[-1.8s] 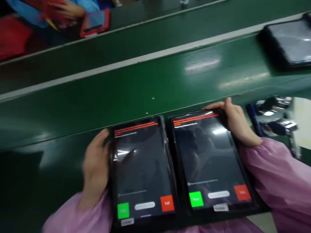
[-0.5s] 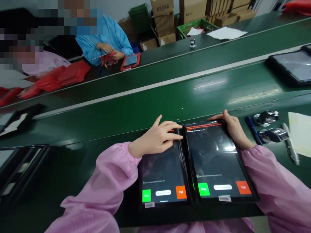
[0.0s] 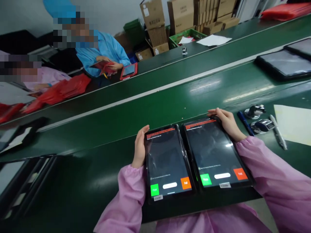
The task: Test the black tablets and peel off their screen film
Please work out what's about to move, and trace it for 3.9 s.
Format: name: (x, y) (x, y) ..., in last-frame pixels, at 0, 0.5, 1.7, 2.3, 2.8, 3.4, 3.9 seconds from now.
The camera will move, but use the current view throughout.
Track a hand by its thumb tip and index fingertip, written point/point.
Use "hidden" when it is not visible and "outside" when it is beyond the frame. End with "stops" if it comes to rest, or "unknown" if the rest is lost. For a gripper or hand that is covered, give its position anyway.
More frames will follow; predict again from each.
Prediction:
black tablet: (215, 153) (202, 149) (202, 149) (202, 149) (211, 152) (213, 150) (214, 151)
left hand: (143, 132)/(148, 129) (148, 186)/(141, 169) (148, 144)/(152, 138) (152, 146)/(155, 139) (139, 136)/(142, 134) (150, 138)/(149, 129) (153, 140)/(149, 129)
right hand: (216, 108)/(208, 116) (215, 195)/(208, 186) (194, 132)/(192, 132) (193, 132)/(191, 133) (220, 115)/(214, 112) (219, 127)/(212, 113) (218, 128)/(211, 112)

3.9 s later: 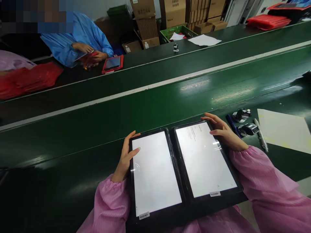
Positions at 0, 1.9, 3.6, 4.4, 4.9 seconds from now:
black tablet: (155, 172) (138, 110) (196, 91) stops
black tablet: (206, 159) (187, 99) (222, 83) stops
clear screen film: hidden (202, 157) hidden hidden (188, 158)
left hand: (139, 146)/(135, 132) (123, 108)/(127, 115) unknown
right hand: (209, 131)/(202, 115) (192, 90)/(190, 99) (196, 122)/(191, 123) unknown

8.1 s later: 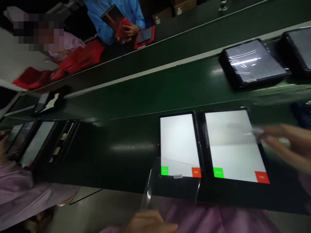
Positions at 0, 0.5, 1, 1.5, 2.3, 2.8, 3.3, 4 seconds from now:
clear screen film: (232, 133) (226, 142) stops
clear screen film: (167, 165) (161, 176) (169, 146) (179, 93) (171, 110) (171, 112) (173, 110) (175, 102)
right hand: (256, 132)/(247, 129) (207, 181)/(197, 181) unknown

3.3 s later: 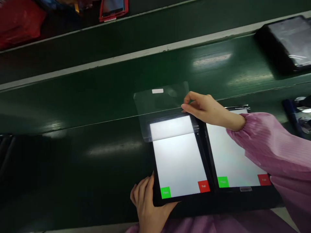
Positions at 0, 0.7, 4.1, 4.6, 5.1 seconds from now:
black tablet: (179, 157) (180, 153) (175, 166) (179, 166) (176, 160)
black tablet: (236, 154) (236, 154) (236, 158) (228, 153) (240, 157)
clear screen film: (165, 111) (169, 105) hidden hidden hidden
left hand: (174, 191)/(154, 174) (176, 193)/(156, 173) (161, 109)/(169, 114) (162, 110)/(164, 109) (152, 177)/(145, 157)
right hand: (181, 107)/(187, 108) (194, 111)/(204, 111) (248, 95)/(223, 101) (234, 93)/(223, 95) (257, 180)/(247, 179)

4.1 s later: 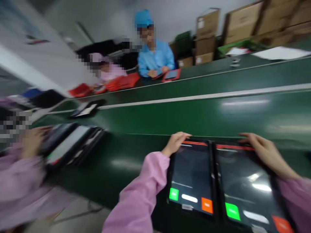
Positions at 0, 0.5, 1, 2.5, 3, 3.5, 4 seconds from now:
black tablet: (248, 188) (245, 187) (247, 183) (247, 183) (247, 183) (251, 187) (252, 182)
left hand: (189, 132)/(193, 137) (190, 132)/(190, 133) (172, 182)/(169, 165) (179, 151)/(182, 145) (182, 150)/(185, 145) (169, 145)/(170, 139) (183, 139)/(180, 132)
right hand: (247, 134)/(237, 137) (244, 132)/(239, 133) (268, 214)/(253, 205) (230, 157)/(225, 152) (227, 153)/(223, 151) (259, 156)/(255, 144) (259, 150)/(254, 139)

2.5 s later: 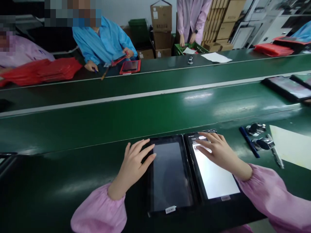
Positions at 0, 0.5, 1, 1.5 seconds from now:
left hand: (152, 157)/(155, 147) (155, 153)/(158, 146) (139, 153)/(139, 145) (155, 141)/(150, 133)
right hand: (198, 147)/(194, 143) (196, 143)/(192, 142) (217, 139)/(213, 130) (216, 135)/(211, 126)

